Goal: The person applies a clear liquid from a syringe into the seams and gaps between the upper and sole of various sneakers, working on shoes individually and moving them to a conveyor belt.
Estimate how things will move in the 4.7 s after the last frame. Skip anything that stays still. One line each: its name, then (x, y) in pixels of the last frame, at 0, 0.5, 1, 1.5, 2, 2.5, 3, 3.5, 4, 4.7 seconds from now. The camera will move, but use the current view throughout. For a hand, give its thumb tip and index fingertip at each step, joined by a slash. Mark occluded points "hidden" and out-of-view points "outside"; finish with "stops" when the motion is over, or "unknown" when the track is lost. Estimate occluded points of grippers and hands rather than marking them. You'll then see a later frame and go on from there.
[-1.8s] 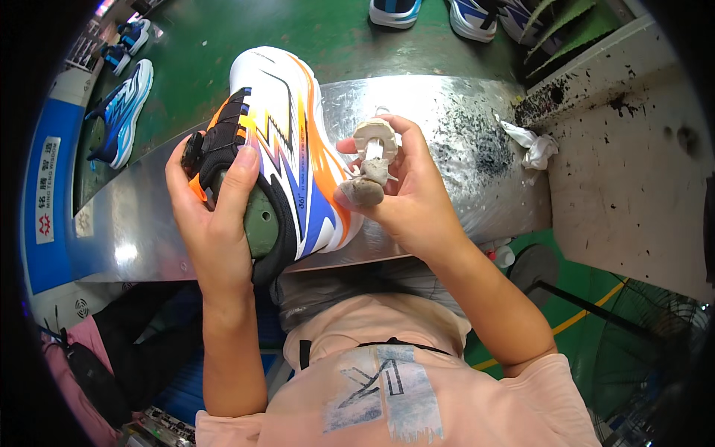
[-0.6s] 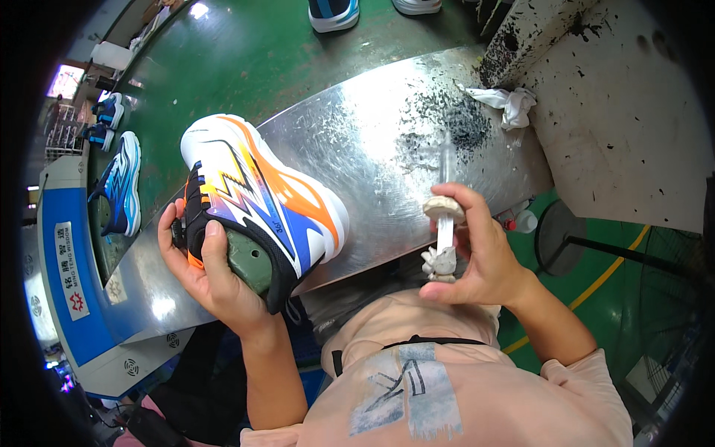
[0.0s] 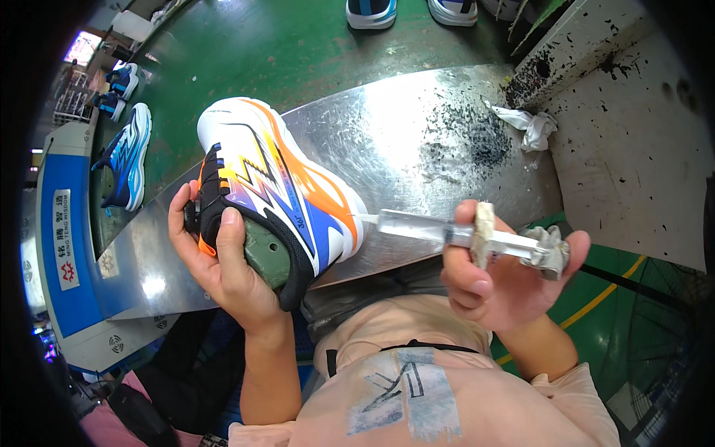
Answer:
white, orange and blue sneaker: (277, 196) (271, 198) (278, 198) (259, 195) (309, 12) (315, 16) stops
syringe wrapped with tape: (469, 237) (429, 233) (432, 256) (487, 164) (468, 172) (464, 178) (461, 172) (468, 181) (490, 219) (482, 202)
navy and light blue sneaker: (126, 158) (126, 158) (126, 158) (126, 158) (126, 158) (133, 157) (144, 151) (229, 213) (263, 226) (260, 265)
left hand: (224, 210)/(189, 184) (223, 216)/(187, 190) (222, 214)/(188, 188) (216, 213)/(211, 196) (303, 9)/outside (114, 187)/(116, 196) (143, 165)/(132, 169) (259, 301)/(199, 257) (239, 271)/(239, 219) (249, 308)/(244, 286)
right hand: (602, 234)/(455, 210) (587, 233)/(408, 215) (608, 281)/(413, 230) (457, 239)/(486, 148) (428, 235)/(463, 160) (422, 241)/(461, 168) (421, 234)/(457, 160) (432, 255)/(460, 164) (461, 308)/(482, 200) (454, 281)/(476, 181)

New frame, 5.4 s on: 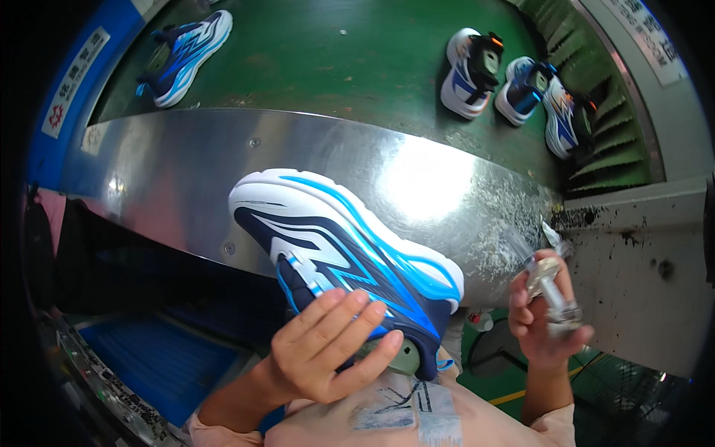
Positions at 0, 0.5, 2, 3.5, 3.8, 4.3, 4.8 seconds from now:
syringe wrapped with tape: (542, 277) (285, 162) (469, 330) (518, 306) (536, 307) (498, 345) (501, 260)
navy and light blue sneaker: (352, 263) (348, 258) (345, 262) (415, 237) (437, 273) (432, 273) (427, 278)
left hand: (370, 341)/(388, 334) (381, 357)/(393, 342) (359, 347)/(372, 336) (398, 266)/(451, 207) (452, 257)/(470, 192) (477, 217)/(451, 174) (439, 324)/(495, 271)
right hand: (586, 320)/(533, 250) outside/(272, 144) (599, 375)/(452, 312) (569, 329)/(487, 288) (578, 339)/(502, 283) (518, 415)/(476, 319) (539, 261)/(501, 246)

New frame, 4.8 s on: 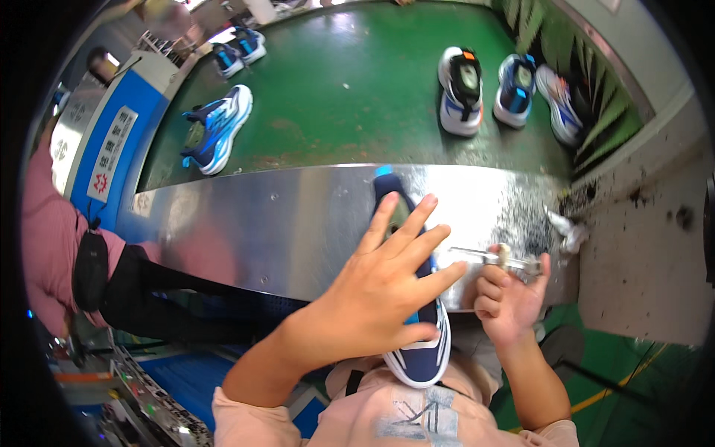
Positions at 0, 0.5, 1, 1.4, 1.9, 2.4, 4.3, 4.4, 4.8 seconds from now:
syringe wrapped with tape: (503, 260) (343, 269) (422, 331) (495, 352) (523, 362) (507, 360) (493, 266) (494, 258) (495, 257)
navy and light blue sneaker: (413, 285) (334, 314) (344, 314) (356, 311) (379, 309) (417, 288) (435, 85) stops
navy and light blue sneaker: (217, 130) (217, 130) (217, 130) (217, 130) (217, 130) (217, 130) (217, 130) (217, 130) (236, 119)
left hand: (426, 325)/(466, 268) (339, 352)/(340, 353) (335, 360)/(331, 359) (324, 347)/(321, 345) (333, 339)/(321, 314) (345, 305)/(358, 256) (328, 98)/(319, 72) (299, 106)/(287, 83) (312, 110)/(301, 99)
right hand: (547, 253)/(495, 246) (388, 192)/(345, 273) (498, 352)/(425, 321) (619, 375)/(485, 339) (610, 381)/(506, 351) (550, 414)/(492, 343) (469, 292)/(504, 240) (467, 290)/(502, 238) (464, 290)/(499, 235)

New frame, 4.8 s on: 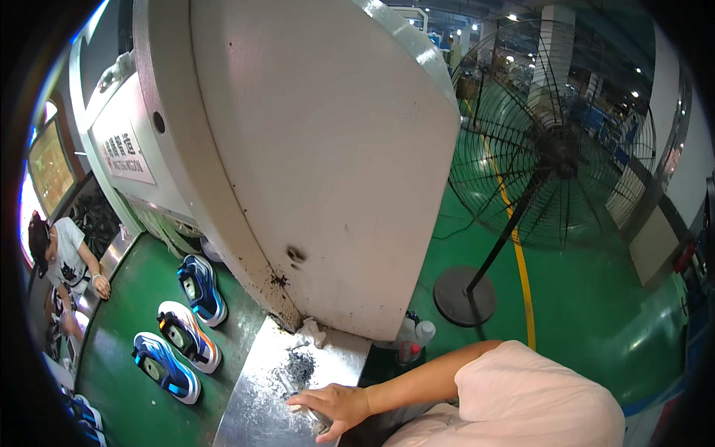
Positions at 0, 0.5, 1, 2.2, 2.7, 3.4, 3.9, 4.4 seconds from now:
syringe wrapped with tape: (304, 407) (301, 406) (303, 408) (314, 404) (293, 408) (243, 433) (238, 437) (270, 409)
left hand: (158, 443)/(147, 441) (154, 445)/(150, 445) outside outside outside outside outside outside
right hand: (322, 438)/(287, 397) (319, 441)/(287, 401) (320, 440)/(287, 399) (336, 440)/(307, 389) outside/(283, 403) outside/(231, 427) outside/(228, 431) (288, 434)/(257, 407)

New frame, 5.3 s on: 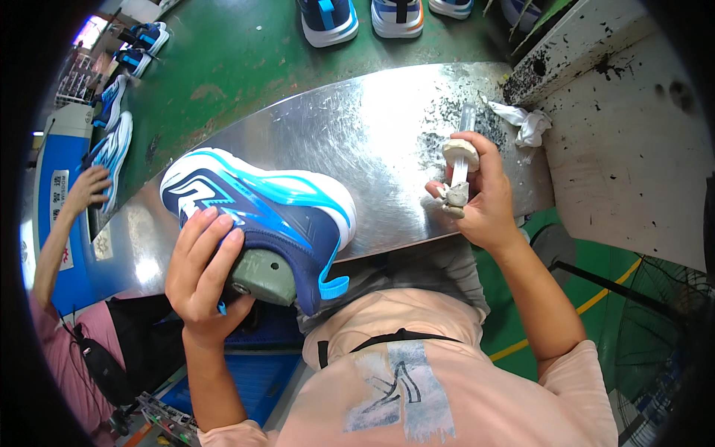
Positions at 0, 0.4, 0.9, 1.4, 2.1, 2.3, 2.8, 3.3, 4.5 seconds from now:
syringe wrapped with tape: (461, 154) (461, 153) (459, 160) (454, 189) (311, 123) (161, 158) (152, 192) (141, 206) (387, 279)
navy and light blue sneaker: (263, 223) (263, 202) (261, 219) (257, 226) (253, 243) (256, 236) (262, 236) (259, 235) (258, 245)
left hand: (246, 276)/(237, 230) (248, 246)/(251, 191) (246, 274)/(240, 226) (245, 287)/(240, 251) (290, 309)/(293, 298) (298, 318)/(302, 304) (297, 329)/(300, 306) (292, 327)/(295, 307) (288, 311)/(286, 301)
right hand: (427, 189)/(453, 137) (423, 194)/(453, 137) (416, 230)/(452, 142) (433, 269)/(452, 170) (474, 67)/(322, 99) unknown

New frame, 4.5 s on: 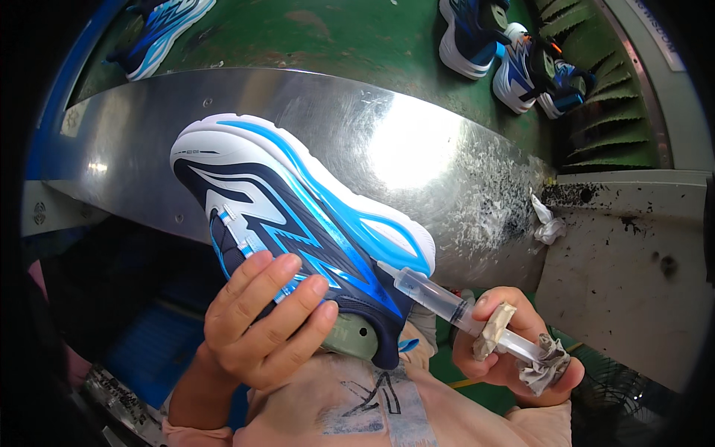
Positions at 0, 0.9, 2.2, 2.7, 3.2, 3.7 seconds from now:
syringe wrapped with tape: (480, 324) (504, 291) (483, 331) (454, 181) (360, 225) (456, 295)
navy and light blue sneaker: (307, 229) (373, 217) (446, 253) (353, 243) (269, 254) (298, 270)
left hand: (314, 316)/(328, 308) (339, 275)/(352, 209) (475, 173)/(445, 119) (343, 278)/(383, 243) (292, 321)/(291, 325) (290, 332)/(277, 335)
right hand: (611, 369)/(456, 302) (578, 315)/(465, 272) (508, 408)/(467, 299) (528, 172)/(452, 169) (604, 166)/(355, 220) (646, 335)/(435, 274)

